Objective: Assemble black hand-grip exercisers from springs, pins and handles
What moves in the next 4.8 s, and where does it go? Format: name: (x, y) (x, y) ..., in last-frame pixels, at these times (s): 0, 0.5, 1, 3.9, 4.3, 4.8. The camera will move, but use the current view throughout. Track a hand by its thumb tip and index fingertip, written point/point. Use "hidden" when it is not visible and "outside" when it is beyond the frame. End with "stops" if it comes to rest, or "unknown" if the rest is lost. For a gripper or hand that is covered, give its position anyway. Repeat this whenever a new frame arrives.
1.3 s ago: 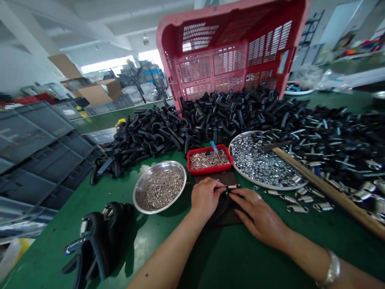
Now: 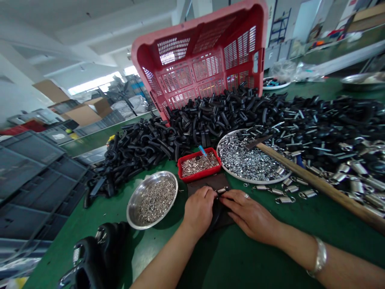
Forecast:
black hand-grip exerciser: (216, 209) (216, 209) (216, 203) (67, 285) hidden hidden
bunch of black hand-grip exercisers: (96, 258) (96, 258) (96, 258) (96, 258) (72, 275) outside
wooden-handled hammer: (300, 172) (300, 172) (299, 170) (248, 163) hidden hidden
left hand: (212, 196)/(216, 196) (210, 201)/(215, 191) (214, 217)/(219, 197) (64, 265)/(63, 253) (63, 262)/(89, 259) outside
right hand: (232, 212)/(219, 201) (255, 187)/(250, 170) (295, 168)/(299, 170) (200, 242)/(191, 216) (59, 270)/(71, 270) outside/(70, 260)

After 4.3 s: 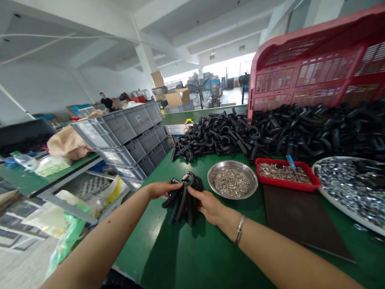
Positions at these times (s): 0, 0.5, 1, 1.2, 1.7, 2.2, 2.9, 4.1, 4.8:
bunch of black hand-grip exercisers: (183, 197) (187, 212) (187, 227) (188, 217) (187, 228) (189, 244) (204, 242) (222, 248) (225, 255)
left hand: (184, 186)/(185, 194) (189, 242)/(184, 205) (194, 263)/(196, 232) (188, 260)/(185, 215) (185, 278)/(177, 205) outside/(173, 205) (200, 285)/(177, 211) (184, 230)/(202, 223) outside/(242, 262)
right hand: (190, 189)/(187, 193) (188, 250)/(195, 187) unknown

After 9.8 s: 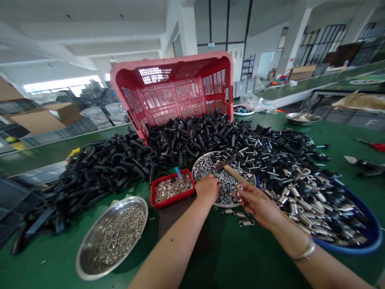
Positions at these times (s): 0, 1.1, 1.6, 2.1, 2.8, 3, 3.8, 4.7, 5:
steel coil spring: (238, 193) (219, 203) (218, 204) (223, 193) (217, 211) (218, 211) (225, 201) (201, 208) (198, 206)
black plastic grip handle: hidden hidden hidden hidden (174, 157) (182, 160) (184, 232) (198, 234) (193, 233)
left hand: (221, 185)/(221, 185) (213, 198)/(211, 202) (213, 199)/(214, 203) (202, 187)/(202, 183) (176, 161)/(175, 153) (187, 164)/(182, 157) (177, 226)/(185, 217) (202, 218)/(205, 217) (198, 219)/(202, 220)
right hand: (240, 190)/(239, 188) (223, 195)/(223, 195) (221, 196)/(223, 196) (223, 196)/(226, 187) (217, 208)/(217, 203) (217, 208)/(216, 202) (227, 194)/(229, 190) (202, 204)/(201, 198) (197, 208)/(194, 202)

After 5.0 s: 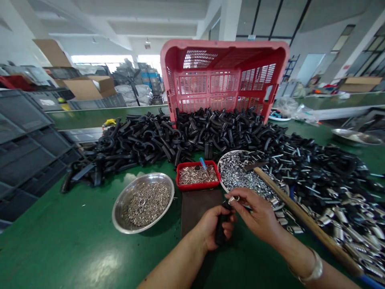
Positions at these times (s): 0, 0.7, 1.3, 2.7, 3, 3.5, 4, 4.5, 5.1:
steel coil spring: (232, 200) (214, 191) (215, 192) (217, 193) (216, 192) (202, 189) (204, 189) (209, 189) (209, 191)
black plastic grip handle: (221, 224) (216, 217) (219, 217) (217, 219) (215, 218) (206, 210) (208, 211) (211, 211) (210, 216)
left hand: (228, 212)/(232, 214) (215, 195)/(222, 202) (217, 196)/(225, 203) (219, 196)/(225, 202) (215, 194)/(223, 198) (203, 190)/(210, 195) (205, 190)/(212, 195) (210, 191)/(218, 197) (213, 190)/(216, 193)

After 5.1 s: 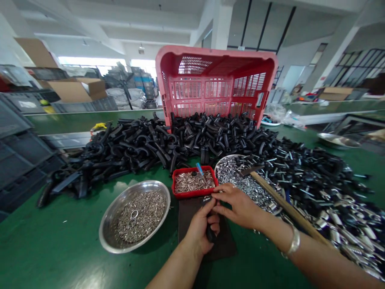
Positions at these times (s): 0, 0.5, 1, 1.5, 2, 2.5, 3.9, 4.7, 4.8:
steel coil spring: (207, 199) (205, 197) (206, 195) (205, 194) (203, 192) (202, 191) (203, 192) (218, 213) (221, 212)
black plastic grip handle: (209, 226) (209, 223) (208, 220) (203, 227) (201, 223) (203, 214) (203, 210) (208, 219) (208, 217)
black plastic grip handle: hidden (237, 163) (229, 187) (208, 220) (212, 219) (219, 206) (217, 204) (213, 223) (213, 221)
left hand: (212, 198)/(215, 201) (208, 197)/(214, 201) (206, 197)/(214, 202) (196, 205)/(209, 215) (197, 206)/(210, 214) (208, 201)/(213, 201) (212, 197)/(211, 203) (220, 237)/(207, 220) (218, 234)/(206, 213)
right hand: (216, 205)/(212, 197) (234, 162)/(234, 158) (227, 186)/(225, 177) (220, 228)/(207, 221) (217, 229)/(211, 218) (218, 208)/(216, 203) (219, 196)/(220, 216) (219, 214)/(214, 211) (220, 215)/(217, 210)

